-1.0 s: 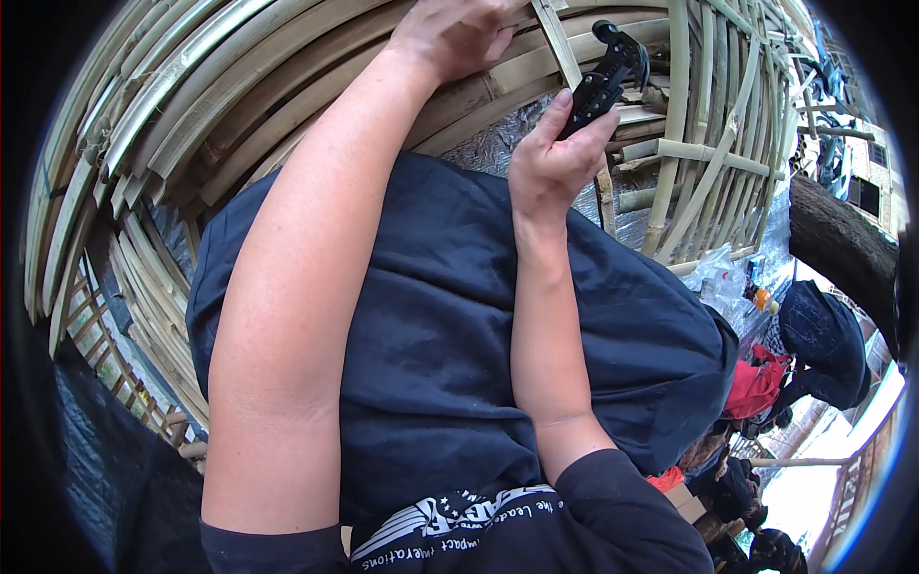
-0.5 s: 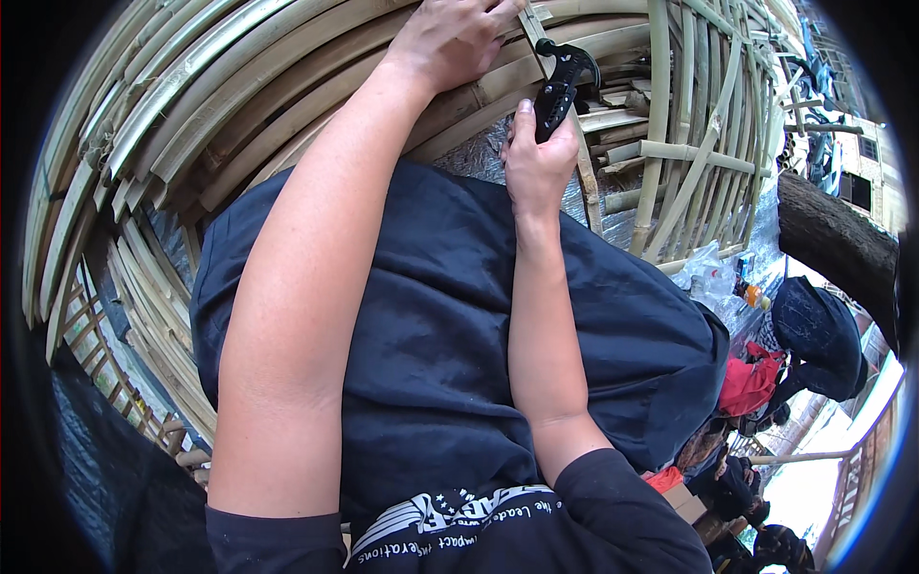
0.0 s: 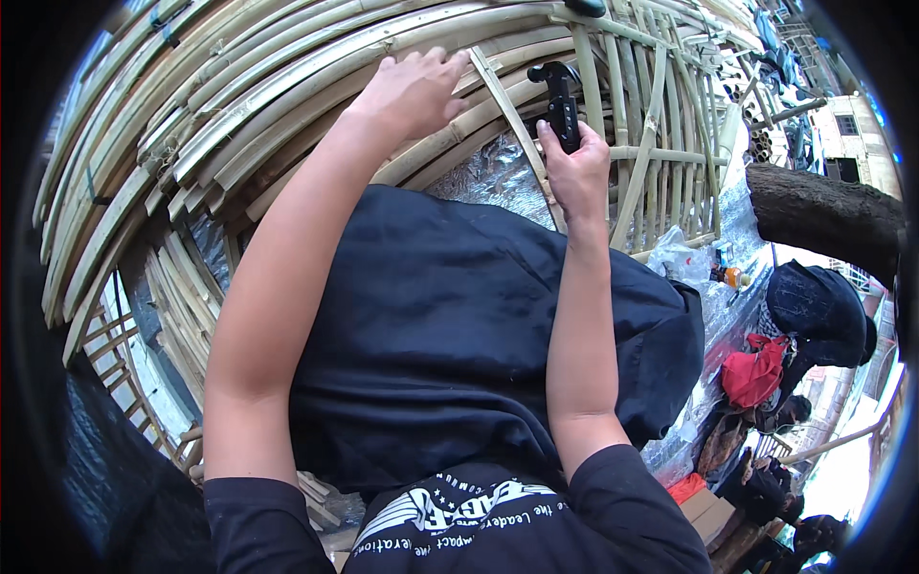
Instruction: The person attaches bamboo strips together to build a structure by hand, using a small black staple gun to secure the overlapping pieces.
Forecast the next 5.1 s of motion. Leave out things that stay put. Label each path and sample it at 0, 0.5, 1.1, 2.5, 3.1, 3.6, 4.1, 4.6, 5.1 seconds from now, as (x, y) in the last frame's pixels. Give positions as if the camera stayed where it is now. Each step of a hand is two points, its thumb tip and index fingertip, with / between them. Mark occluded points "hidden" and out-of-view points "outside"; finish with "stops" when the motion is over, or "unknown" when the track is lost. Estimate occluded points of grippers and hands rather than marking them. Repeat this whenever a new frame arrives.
small black hammer multi-tool: (560, 103) (706, 294) (750, 345) (769, 365) (530, 180) (527, 183) (527, 192) (519, 184) (519, 190)
left hand: (457, 101)/(457, 50) (206, 308)/(215, 301) (193, 387)/(206, 376) (180, 385)/(177, 373) (411, 140)/(393, 119) (405, 118)/(406, 102) (418, 115)/(414, 100) (415, 107)/(410, 91) (413, 107)/(408, 91)
right hand: (539, 128)/(547, 140) (696, 300)/(702, 302) (738, 345)/(742, 346) (752, 361)/(747, 357) (533, 195)/(544, 174) (523, 197)/(539, 191) (525, 205)/(540, 192) (516, 200)/(526, 185) (513, 205)/(521, 188)

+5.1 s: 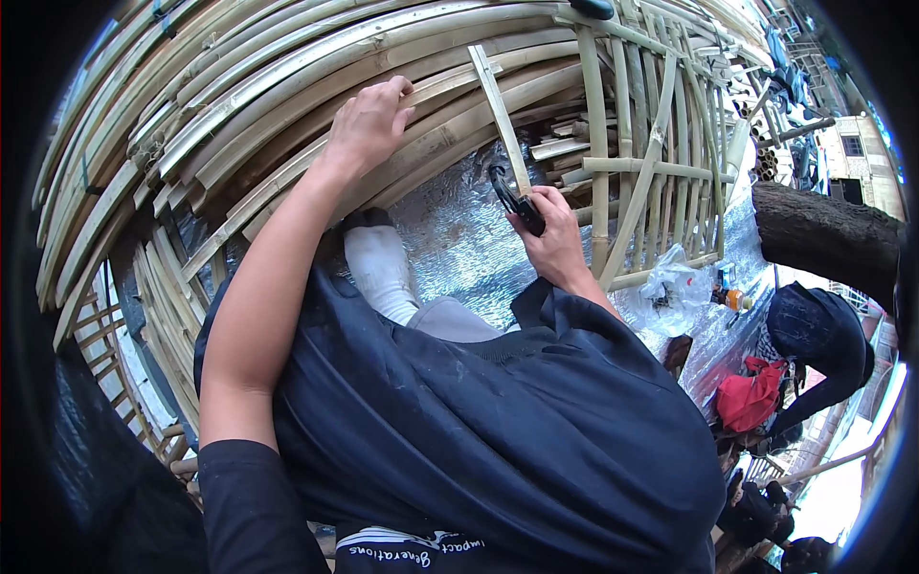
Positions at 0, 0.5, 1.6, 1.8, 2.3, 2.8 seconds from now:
small black hammer multi-tool: (517, 201) (519, 193) (526, 191) stops
left hand: (410, 108)/(406, 90) (426, 111)/(409, 95) (412, 97)/(405, 89) (414, 100)/(404, 88) (435, 103)/(417, 86) (428, 109)/(418, 91)
right hand: (510, 216)/(520, 199) (510, 211)/(522, 198) (518, 206)/(533, 195) stops

